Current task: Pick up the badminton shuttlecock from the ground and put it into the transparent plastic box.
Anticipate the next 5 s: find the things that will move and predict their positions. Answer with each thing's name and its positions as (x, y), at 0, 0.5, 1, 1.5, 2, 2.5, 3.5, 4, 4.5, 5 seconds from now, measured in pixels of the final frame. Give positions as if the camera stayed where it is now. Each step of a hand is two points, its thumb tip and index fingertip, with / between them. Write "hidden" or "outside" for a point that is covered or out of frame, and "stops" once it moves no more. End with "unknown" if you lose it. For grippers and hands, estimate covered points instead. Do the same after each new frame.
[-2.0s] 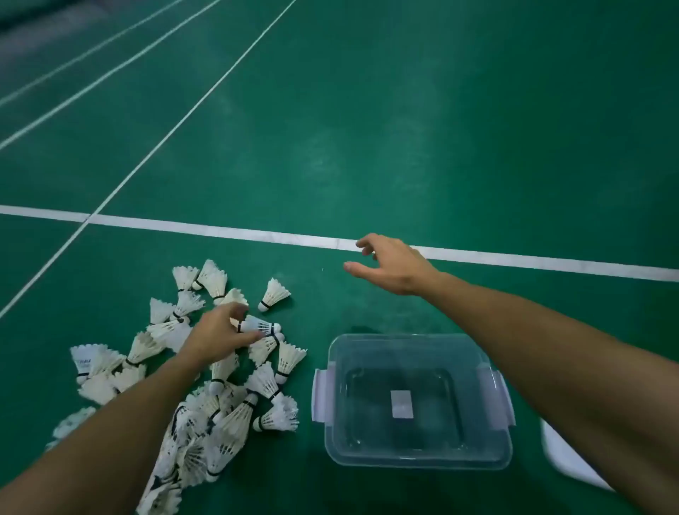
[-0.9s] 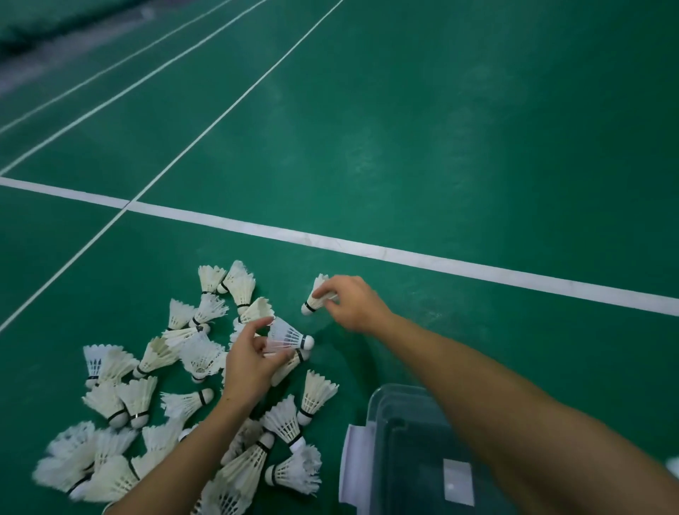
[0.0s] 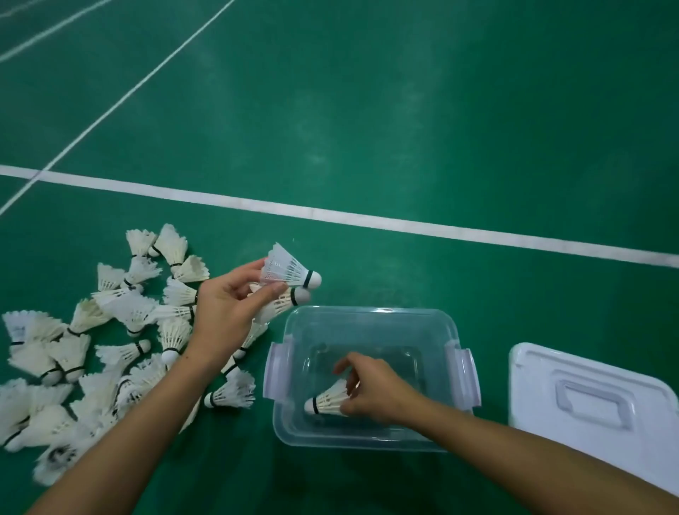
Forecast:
cream feather shuttlecock: (329, 401) (329, 414) (333, 415) (333, 415) (333, 415) (333, 415) (333, 415) (328, 422) (330, 424) (328, 414)
bluish-white shuttlecock: (290, 270) (315, 287) (370, 310) (399, 352) (354, 404) (357, 407) (364, 416) (356, 411) stops
cream feather shuttlecock: (280, 301) (293, 312) (338, 315) (329, 316) (316, 336) (328, 358) (385, 382) (382, 389) (368, 406) (372, 411)
left hand: (281, 289)/(278, 280) (300, 304)/(292, 297) (357, 317)/(349, 304) (347, 325)/(351, 283) (332, 337)/(333, 300) (342, 356)/(344, 310) (370, 414)/(378, 343) (359, 424)/(364, 361) (359, 424)/(367, 370) (345, 367)/(338, 319)
right hand: (346, 407)/(338, 373) (342, 418)/(343, 375) (387, 320)/(378, 286) (405, 359)/(408, 356) (366, 408)/(366, 405) (365, 404)/(372, 391) (403, 383)/(406, 383) (402, 393)/(401, 392) (378, 424)/(383, 411) (373, 375)/(379, 358)

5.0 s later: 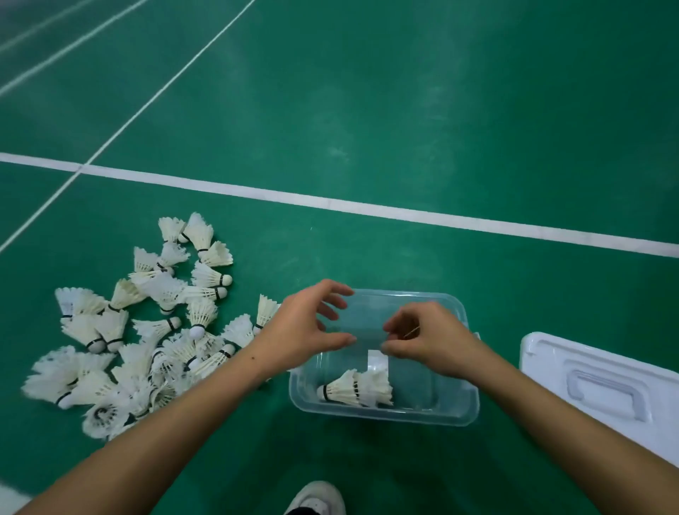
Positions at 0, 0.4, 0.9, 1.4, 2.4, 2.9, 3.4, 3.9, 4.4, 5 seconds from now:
cream feather shuttlecock: (266, 312) (266, 312) (266, 312) (262, 316) (333, 300) (342, 341) stops
white feather shuttlecock: (240, 331) (240, 331) (240, 331) (240, 331) (234, 300) (289, 285) (340, 301) (375, 326) (395, 322) (361, 344)
long-feathered shuttlecock: (212, 363) (212, 363) (215, 362) (223, 365) (240, 336) (297, 318) (323, 334) (327, 320) (331, 307) (324, 301)
left hand: (355, 340)/(350, 296) (223, 336)/(210, 302) (226, 376)/(213, 333) (232, 351)/(231, 311) (239, 320)/(237, 306) (291, 310)/(291, 287) (334, 319)/(337, 304) (362, 334)/(373, 315) (328, 300)/(340, 268) (315, 302)/(312, 282)
right hand: (382, 350)/(388, 335) (282, 300)/(281, 283) (268, 302)/(259, 284) (271, 299)/(253, 290) (348, 311)/(349, 290) (352, 347)/(354, 333) (385, 303)/(384, 295) (388, 314)/(376, 289) (407, 329)/(410, 328) (367, 346)/(369, 342)

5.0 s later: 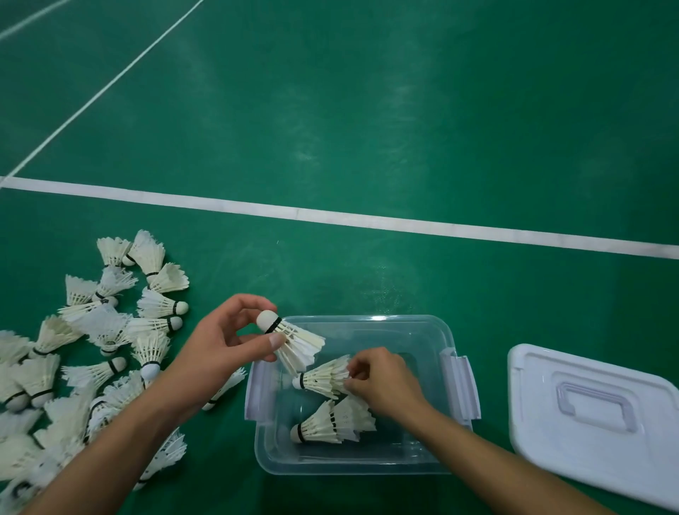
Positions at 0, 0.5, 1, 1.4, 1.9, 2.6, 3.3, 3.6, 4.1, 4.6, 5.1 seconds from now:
white feather shuttlecock: (338, 376) (347, 376) (347, 376) (345, 372) (345, 375) (333, 390) (333, 390) (333, 390) (333, 390) (333, 390) hidden
long-feathered shuttlecock: (291, 340) (325, 340) (383, 362) (375, 368) (357, 375) (354, 389) stops
frayed white shuttlecock: (226, 387) (226, 387) (226, 387) (226, 387) (226, 387) (226, 387) (226, 387) (207, 394) (210, 368) (241, 337) (405, 358)
cream feather shuttlecock: (151, 353) (151, 353) (151, 353) (151, 353) (151, 353) (151, 353) (151, 353) (151, 353) (192, 342) (246, 328) (317, 309)
ragged white shuttlecock: (165, 453) (165, 453) (165, 453) (165, 453) (165, 453) (165, 453) (165, 453) (161, 450) (171, 380) (159, 383) (319, 376)
left hand: (279, 342)/(276, 317) (312, 356)/(297, 332) (356, 388)/(348, 340) (342, 386)/(351, 342) (342, 387)/(354, 341) (223, 348)/(207, 320) (161, 474)/(140, 415) (167, 459)/(152, 409) (183, 370)/(160, 334) (184, 380)/(160, 333) (351, 401)/(341, 327)
right hand: (344, 378)/(346, 373) (368, 364)/(363, 343) (392, 366)/(398, 355) (391, 374)/(387, 366) (361, 389)/(365, 369) (270, 332)/(279, 314) (206, 377)/(189, 357) (218, 374)/(193, 357) (213, 357)/(190, 332) (248, 333)/(238, 300) (420, 362)/(412, 333)

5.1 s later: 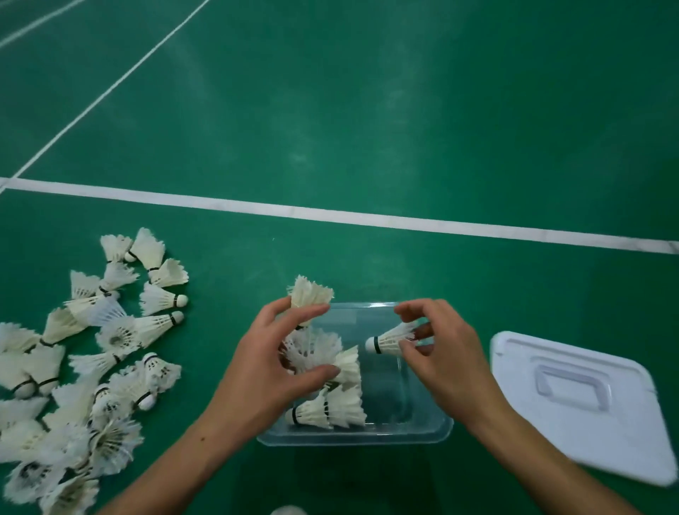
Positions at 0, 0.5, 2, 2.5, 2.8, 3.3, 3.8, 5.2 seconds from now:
frayed white shuttlecock: (392, 340) (379, 359) (362, 360) stops
cream feather shuttlecock: (310, 293) (319, 314) (396, 359) (387, 382) (368, 399) (359, 398) hidden hidden
ragged white shuttlecock: (311, 351) (324, 364) (342, 395) (343, 403) (339, 403) (338, 397) hidden (381, 389)
left hand: (340, 373)/(331, 307) (352, 386)/(341, 322) (346, 417)/(364, 383) (339, 419)/(371, 383) (335, 421)/(364, 387) (343, 415)/(356, 360) (385, 428)/(388, 295) (367, 408)/(362, 380)
right hand: (404, 342)/(396, 315) (393, 360)/(377, 327) (403, 363)/(400, 326) (394, 380)/(386, 345) (385, 398)/(370, 359) (364, 411)/(361, 368) (362, 385)/(363, 350) (387, 393)/(383, 361)

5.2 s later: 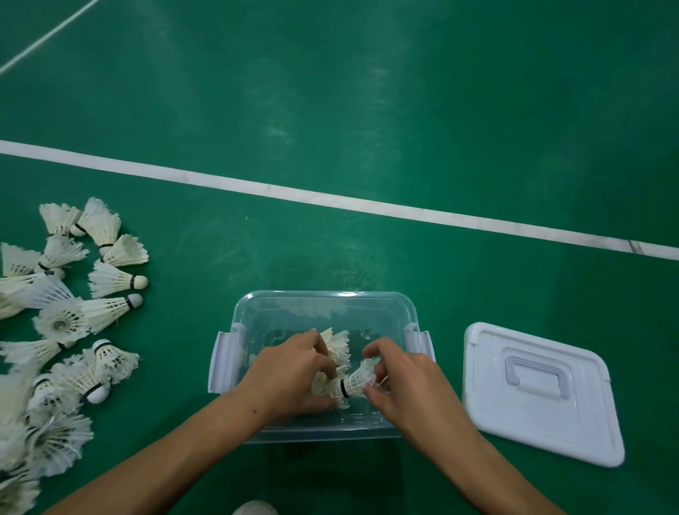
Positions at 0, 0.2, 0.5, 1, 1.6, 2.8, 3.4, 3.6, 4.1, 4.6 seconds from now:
ragged white shuttlecock: (358, 381) (346, 383) (342, 390) (363, 395) stops
worn cream shuttlecock: (116, 360) (116, 360) (116, 360) (116, 360) (116, 360) (89, 348) (126, 291) (251, 281) (276, 362) (269, 371)
frayed feather shuttlecock: (84, 379) (84, 379) (84, 379) (84, 379) (84, 379) (77, 378) (89, 336) (146, 299) (226, 294) (234, 299)
tattered white shuttlecock: (51, 397) (51, 397) (51, 397) (51, 397) (51, 397) hidden (55, 386) (113, 353) (200, 344) (202, 343)
left hand: (343, 400)/(338, 371) (338, 395)/(333, 368) (338, 397)/(337, 366) (343, 401)/(345, 362) (231, 321)/(219, 304) (75, 381)/(70, 344) (72, 363)/(61, 337) (128, 330)/(114, 299) (208, 322)/(196, 296) (212, 326)/(207, 296)
right hand: (364, 386)/(362, 353) (350, 388)/(351, 359) (347, 396)/(346, 359) (381, 351)/(374, 328) (284, 304)/(281, 286) (103, 366)/(95, 347) (156, 298)/(145, 292) (270, 295)/(275, 284) (284, 371)/(281, 343) (272, 383)/(272, 350)

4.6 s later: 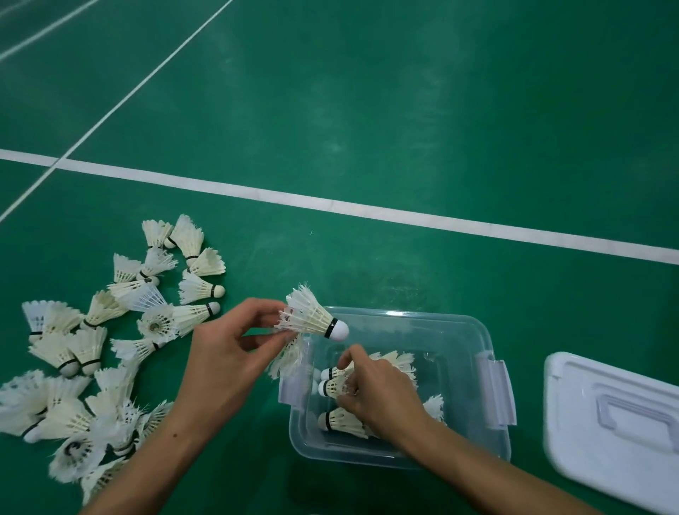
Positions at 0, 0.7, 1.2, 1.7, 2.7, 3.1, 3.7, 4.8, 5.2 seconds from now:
worn cream shuttlecock: (338, 387) (361, 396) stops
frayed feather shuttlecock: (314, 315) (383, 356) (459, 349) (462, 354) (410, 362) (415, 359) (435, 360) stops
tattered white shuttlecock: (286, 357) (342, 366) hidden hidden hidden hidden (402, 367) (479, 367) (485, 373)
left hand: (293, 340)/(291, 312) (354, 345)/(365, 323) (371, 370)/(410, 348) (386, 363)/(400, 361) (379, 373)/(400, 354) (389, 371)/(404, 343) (416, 334)/(415, 310) (455, 444)/(454, 386) (437, 426)/(442, 384)
right hand: (339, 397)/(340, 365) (401, 338)/(384, 308) (471, 354)/(470, 335) (464, 358)/(470, 341) (424, 365)/(413, 349) (426, 360)/(423, 352) (413, 377)/(407, 335) (476, 389)/(489, 389) (480, 395)/(493, 396)

